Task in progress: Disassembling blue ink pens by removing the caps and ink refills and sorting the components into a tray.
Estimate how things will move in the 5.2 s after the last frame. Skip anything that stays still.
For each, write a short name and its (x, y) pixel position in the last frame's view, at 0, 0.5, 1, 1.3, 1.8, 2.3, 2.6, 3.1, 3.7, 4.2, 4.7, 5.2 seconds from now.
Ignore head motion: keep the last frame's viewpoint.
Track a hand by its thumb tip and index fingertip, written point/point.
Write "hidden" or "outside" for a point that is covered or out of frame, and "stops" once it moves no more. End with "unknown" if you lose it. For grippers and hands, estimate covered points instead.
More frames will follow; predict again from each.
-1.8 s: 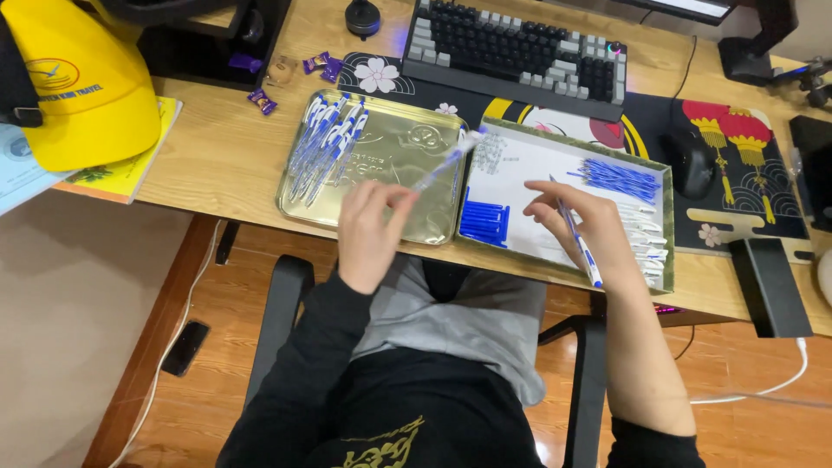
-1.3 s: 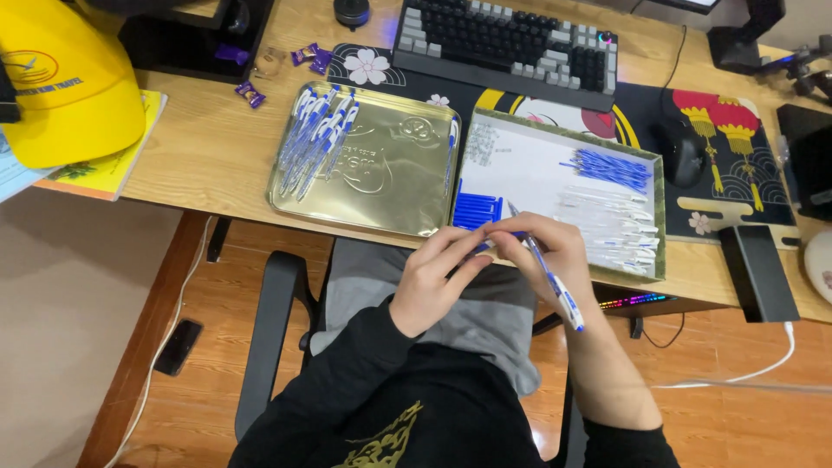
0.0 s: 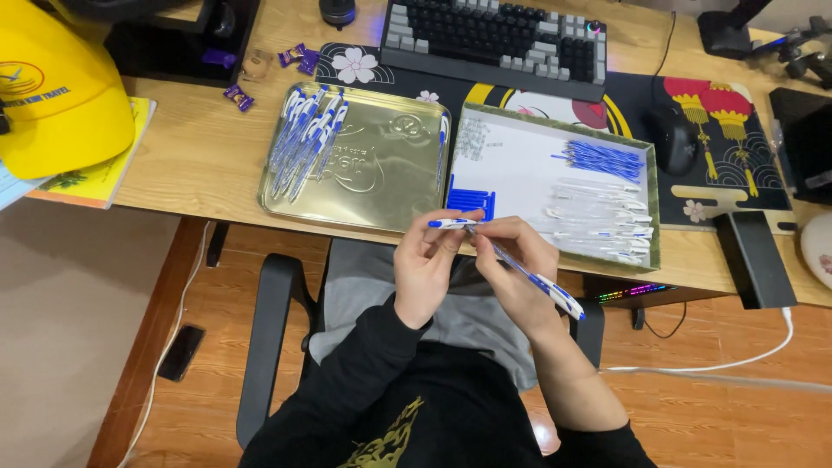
blue and white pen: (530, 276) (520, 284) (631, 258) (514, 235) (491, 245) (520, 273) (555, 253) (643, 229) (653, 238) (557, 141) (511, 112) (543, 203)
pen with clear barrel and white clip: (458, 226) (480, 243) (465, 237) (426, 231) (425, 234) (490, 235) (517, 190) (607, 210) hidden hidden hidden hidden
blue pen plunger cap: hidden hidden (586, 208) (474, 213) (464, 219) hidden hidden hidden hidden hidden hidden hidden
blue ink refill: hidden hidden hidden hidden hidden hidden (491, 237) (478, 204) (503, 212) (447, 192) (431, 189) (509, 162)
left hand: (461, 228)/(461, 211) (482, 246)/(479, 228) (466, 244)/(471, 226) (422, 223)/(420, 202) (414, 219)/(400, 187) (456, 231)/(467, 227) (484, 250)/(493, 245) (462, 237)/(471, 230) (478, 247)/(485, 240) (430, 233)/(438, 228) (418, 227)/(428, 223) (431, 232)/(442, 221)
right hand: (477, 234)/(477, 228) (480, 243)/(475, 226) (604, 207)/(590, 201) (476, 214)/(478, 205) (453, 226)/(451, 217) (472, 239)/(474, 226) (506, 213)/(514, 208) (615, 217)/(612, 210) (611, 191)/(591, 178) (511, 117)/(515, 134) (489, 99)/(490, 113) (501, 169)/(494, 168)

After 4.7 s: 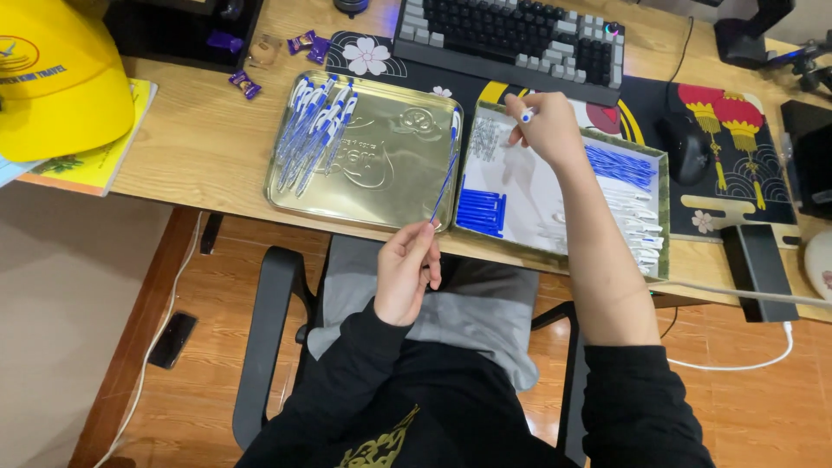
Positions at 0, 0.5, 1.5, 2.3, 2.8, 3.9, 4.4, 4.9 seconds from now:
blue and white pen: (528, 113) (561, 210) (640, 172) (565, 237) (538, 256) (565, 293) (576, 272) (557, 267)
blue ink refill: (443, 189) (528, 166) (616, 161) hidden hidden hidden hidden hidden
pen with clear barrel and white clip: hidden hidden hidden hidden (343, 124) (511, 222) (513, 205) (499, 208)
left hand: (429, 227)/(439, 223) (443, 234)/(454, 222) (345, 144)/(345, 140) (337, 153)/(324, 142) (340, 152)/(330, 132) (510, 224)/(506, 207) (515, 207)/(513, 196) (499, 209)/(495, 200)
right hand: (507, 98)/(506, 112) (520, 172)/(513, 171) (629, 175)/(631, 172) (530, 218)/(531, 210) (503, 235)/(501, 228) (528, 245)/(532, 233) (536, 224)/(535, 212) (516, 226)/(514, 215)

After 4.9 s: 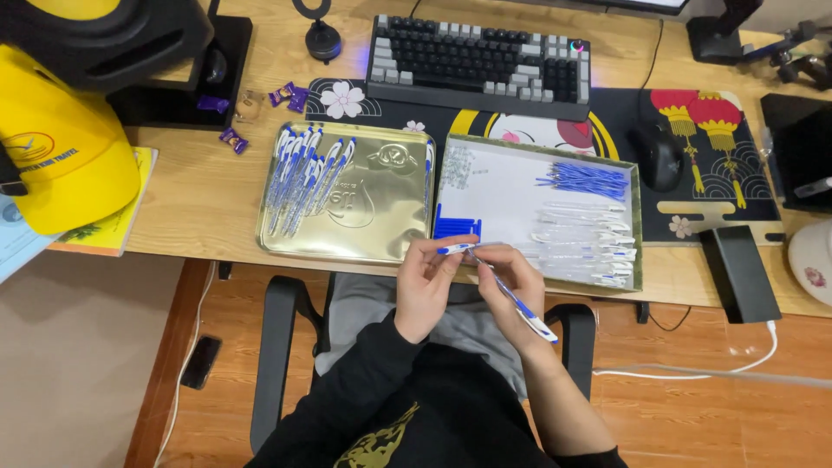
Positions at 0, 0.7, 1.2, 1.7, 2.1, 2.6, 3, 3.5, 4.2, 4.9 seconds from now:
blue and white pen: (515, 299) (506, 318) (478, 274) (469, 275) (484, 298) (528, 230) (671, 164) (623, 251) (583, 215) (493, 167)
pen with clear barrel and white clip: (458, 250) (464, 272) (408, 244) (363, 246) (415, 226) (510, 166) (625, 112) (584, 245) hidden hidden
blue pen plunger cap: hidden (479, 289) (450, 246) (445, 256) hidden hidden hidden hidden hidden hidden
blue ink refill: hidden hidden hidden hidden hidden (486, 218) (491, 184) (432, 160) (501, 190) (447, 173)
left hand: (458, 250)/(454, 242) (471, 272)/(478, 270) (403, 241)/(410, 229) (363, 244)/(362, 237) (371, 219)/(367, 207) (484, 224)/(488, 211) (463, 216)/(470, 207) (417, 199)/(421, 187) (464, 217)/(467, 208) (425, 212)/(431, 204)
right hand: (476, 263)/(474, 253) (467, 283)/(472, 275) (448, 246)/(446, 236) (437, 258)/(435, 249) (460, 261)/(454, 253) (493, 175)/(494, 177) (640, 98)/(629, 96) (602, 238)/(597, 244) (537, 181)/(523, 169) (471, 176)/(489, 173)

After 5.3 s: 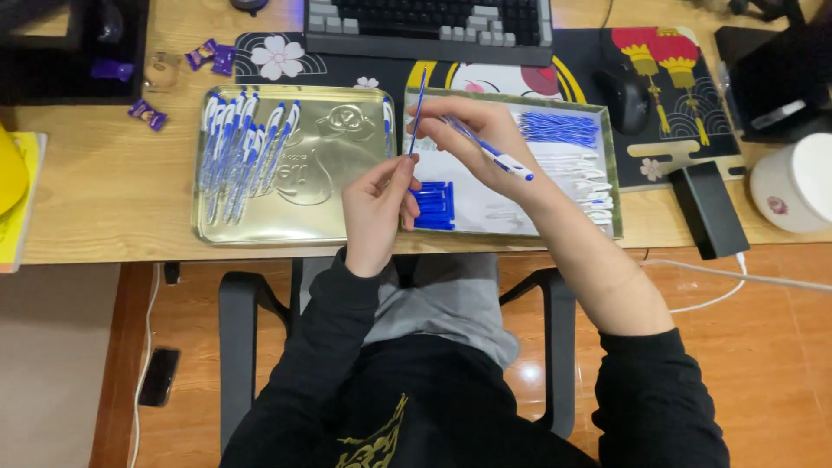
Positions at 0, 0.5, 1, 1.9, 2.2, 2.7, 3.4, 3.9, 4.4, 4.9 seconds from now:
blue and white pen: (487, 148) (573, 137) (582, 144) (564, 151) (558, 204) (528, 267) (518, 266) (519, 271) (532, 297) (602, 252)
blue ink refill: (417, 114) (538, 121) (543, 128) hidden hidden hidden hidden hidden hidden hidden
pen with clear barrel and white clip: (281, 143) (281, 143) (281, 143) (290, 143) (410, 179) (458, 215) (447, 204) (446, 217) (442, 217) (406, 208)
left hand: (407, 161)/(416, 154) (342, 160)/(356, 153) (317, 158)/(326, 153) (284, 166)/(274, 171) (384, 206)/(382, 195) (460, 225)/(468, 203) (439, 207)/(446, 186) (451, 220)/(448, 207) (445, 220)/(439, 210) (408, 214)/(411, 196)
right hand: (423, 119)/(407, 110) (567, 124)/(557, 119) (574, 124)/(566, 120) (543, 126)/(544, 121) (511, 152)/(487, 133) (493, 202)/(464, 182) (473, 220)/(474, 214) (469, 222)/(462, 218) (499, 223)/(478, 211) (565, 198)/(552, 187)

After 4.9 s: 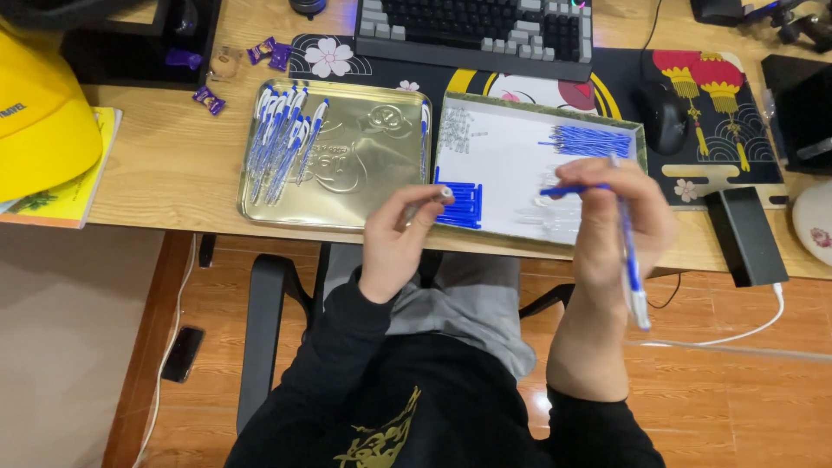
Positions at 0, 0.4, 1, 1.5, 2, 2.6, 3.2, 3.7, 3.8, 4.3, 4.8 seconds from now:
blue and white pen: (629, 247) (486, 236) (518, 242) (547, 205) (658, 180) (640, 209) (569, 132) (506, 115) (517, 113) (577, 133) (505, 192)
pen with clear barrel and white clip: (439, 196) (409, 189) (491, 196) (518, 124) (607, 137) (602, 189) hidden hidden hidden hidden hidden
blue pen plunger cap: (569, 190) (450, 212) hidden hidden hidden hidden hidden hidden hidden hidden hidden
blue ink refill: hidden hidden hidden (484, 183) (461, 161) (431, 149) (467, 155) (430, 147) (418, 142) (547, 98) hidden
left hand: (441, 203)/(445, 186) (410, 198)/(409, 180) (440, 190)/(443, 185) (475, 198)/(480, 186) (451, 201)/(457, 192) (426, 185)/(429, 178) (442, 194)/(445, 184) (423, 184)/(429, 178) (420, 181)/(423, 176) (448, 174)/(457, 168) (438, 165)/(443, 162)
right hand: (596, 191)/(584, 183) (439, 226)/(438, 210) (477, 199)/(475, 184) (498, 141)/(496, 142) (598, 158)/(601, 151) (624, 194)/(621, 185) (510, 92)/(498, 97) (471, 108)/(472, 104) (484, 84)/(480, 85) (586, 104)/(565, 116) (484, 178)/(485, 173)

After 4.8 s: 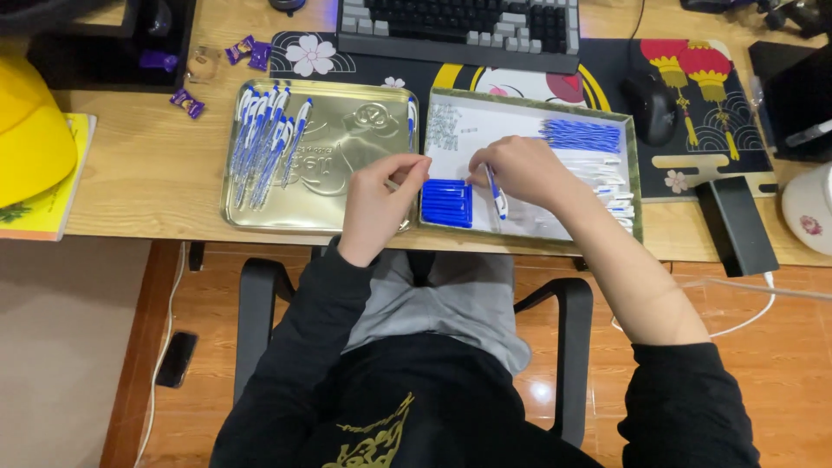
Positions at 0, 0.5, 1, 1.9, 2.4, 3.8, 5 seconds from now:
blue and white pen: (495, 190) (475, 148) (508, 133) (517, 133) (519, 210) (490, 248) (564, 304)
pen with clear barrel and white clip: (296, 139) (296, 139) (296, 139) (303, 134) (450, 204) (419, 197) (465, 225)
left hand: (425, 166)/(431, 163) (404, 169)/(410, 164) (345, 150)/(352, 145) (301, 149)/(299, 142) (425, 217)/(447, 194) (426, 200)/(427, 177) (460, 224)/(467, 214)
right hand: (474, 176)/(474, 171) (477, 124)/(476, 122) (474, 125)/(476, 131) (477, 117)/(473, 111) (457, 165)/(451, 166) (439, 210)/(439, 202) (509, 245)/(493, 234)

